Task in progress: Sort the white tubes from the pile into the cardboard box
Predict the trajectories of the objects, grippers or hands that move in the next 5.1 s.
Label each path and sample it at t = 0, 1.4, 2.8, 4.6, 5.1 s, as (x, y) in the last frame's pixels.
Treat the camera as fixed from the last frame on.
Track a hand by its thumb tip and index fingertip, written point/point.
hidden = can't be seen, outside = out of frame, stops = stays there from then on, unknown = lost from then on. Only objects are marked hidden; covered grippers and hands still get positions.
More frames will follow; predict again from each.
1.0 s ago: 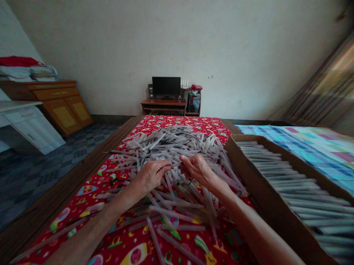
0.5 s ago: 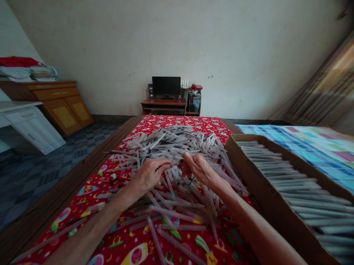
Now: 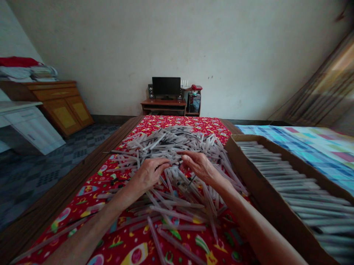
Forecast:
translucent white pen tube: (171, 164) (173, 164) hidden (216, 157) hidden
translucent white pen tube: hidden hidden (153, 144) (149, 146) (145, 148)
left hand: (169, 165)/(173, 164) (169, 166)/(174, 166) (151, 147)/(147, 150) (142, 147)/(141, 145) (140, 150)/(135, 145)
right hand: (182, 156)/(181, 168) (181, 160)/(184, 173) (182, 165)/(179, 166) (233, 165)/(223, 161) unknown

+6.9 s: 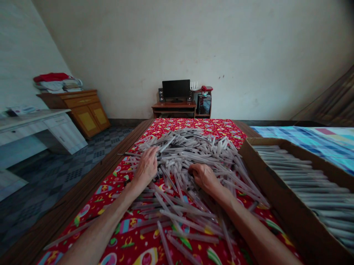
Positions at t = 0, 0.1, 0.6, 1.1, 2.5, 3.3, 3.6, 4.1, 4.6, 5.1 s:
translucent white pen tube: (164, 146) (164, 147) (169, 153) (167, 157) (168, 159) (168, 155) (170, 157) (172, 163) (175, 170) (171, 166)
thin pen refill: hidden hidden hidden hidden hidden hidden (192, 151) (189, 157) (186, 166) (182, 159)
left hand: (156, 159)/(161, 148) (158, 160)/(161, 150) (163, 159)/(165, 160) (165, 166)/(166, 156) (169, 156)/(174, 159) (171, 157)/(174, 156) (173, 159)/(177, 158) (177, 166)/(181, 161) (181, 171)/(185, 170) (178, 166)/(182, 165)
right hand: (198, 175)/(191, 175) (197, 175)/(190, 175) (197, 174)/(191, 175) (197, 175)/(190, 175) (203, 163)/(201, 165) (199, 160)/(197, 159) (200, 155)/(197, 154) (202, 155)/(195, 159) (192, 164)/(192, 169) (203, 150)/(194, 138)

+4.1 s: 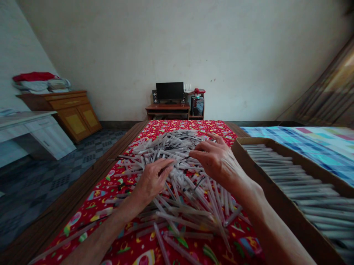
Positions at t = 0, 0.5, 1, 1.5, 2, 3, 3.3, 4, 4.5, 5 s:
translucent white pen tube: (168, 164) (170, 171) (166, 167) (163, 164) (164, 165) (166, 167) (167, 166) (167, 166) (169, 167) (169, 168)
thin pen refill: (184, 158) (182, 166) (177, 160) hidden hidden hidden hidden hidden hidden hidden
left hand: (172, 167)/(176, 162) (176, 172)/(181, 170) (174, 167)/(178, 166) (171, 164)/(176, 163) (172, 165)/(177, 163) stops
right hand: (196, 155)/(190, 159) (187, 165)/(187, 169) (197, 151)/(188, 139) (195, 161)/(193, 163) (191, 170)/(191, 169) (186, 158)/(180, 156) (181, 160)/(177, 159) (178, 161)/(176, 159) (178, 161)/(184, 171) (180, 163)/(179, 165)

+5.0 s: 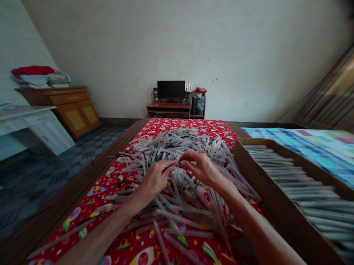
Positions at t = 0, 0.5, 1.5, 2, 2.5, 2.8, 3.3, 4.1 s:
translucent white pen tube: (170, 166) (171, 167) (173, 166) (167, 161) (157, 166) (154, 163) (151, 161) (158, 174)
left hand: (174, 166)/(178, 164) (175, 167)/(180, 165) (175, 168)/(180, 164) (172, 162)/(174, 161) (157, 150)/(155, 153) (150, 148)/(148, 151) (140, 143)/(137, 151) (143, 148)/(142, 163)
right hand: (182, 161)/(181, 163) (182, 162)/(183, 167) (181, 159)/(186, 171) (186, 158)/(187, 166) (181, 165)/(180, 164) (180, 165)/(181, 163) (166, 172)/(166, 173) (166, 181)/(169, 188)

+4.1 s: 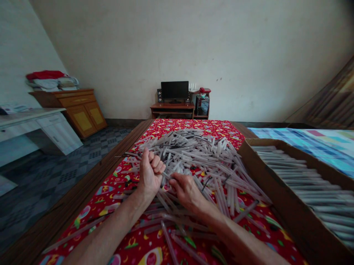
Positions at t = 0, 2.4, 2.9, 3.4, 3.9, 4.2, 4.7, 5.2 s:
translucent white pen tube: hidden hidden (172, 170) (159, 149) (169, 158) (174, 165) stops
left hand: (149, 148)/(149, 163) (171, 165)/(176, 164) (170, 171)/(180, 168) (163, 150)/(164, 150) (175, 160)/(177, 159) (177, 167)/(181, 163) stops
right hand: (173, 182)/(175, 189) (225, 166)/(218, 164) (208, 160)/(200, 159) (209, 168)/(203, 169) (206, 163)/(200, 162) (207, 161)/(200, 162) (220, 164)/(208, 156) (238, 164)/(238, 165)

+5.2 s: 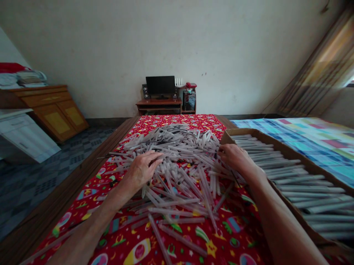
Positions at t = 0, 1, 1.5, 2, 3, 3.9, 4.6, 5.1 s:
thin pen refill: hidden hidden (189, 147) (186, 146) (182, 149) (182, 153) hidden hidden
right hand: (219, 153)/(220, 154) (223, 160)/(220, 159) (201, 138)/(201, 139) (201, 138)/(201, 139) (199, 138)/(196, 139) (197, 153)/(198, 157) (187, 161)/(186, 161) (184, 160)/(181, 160)

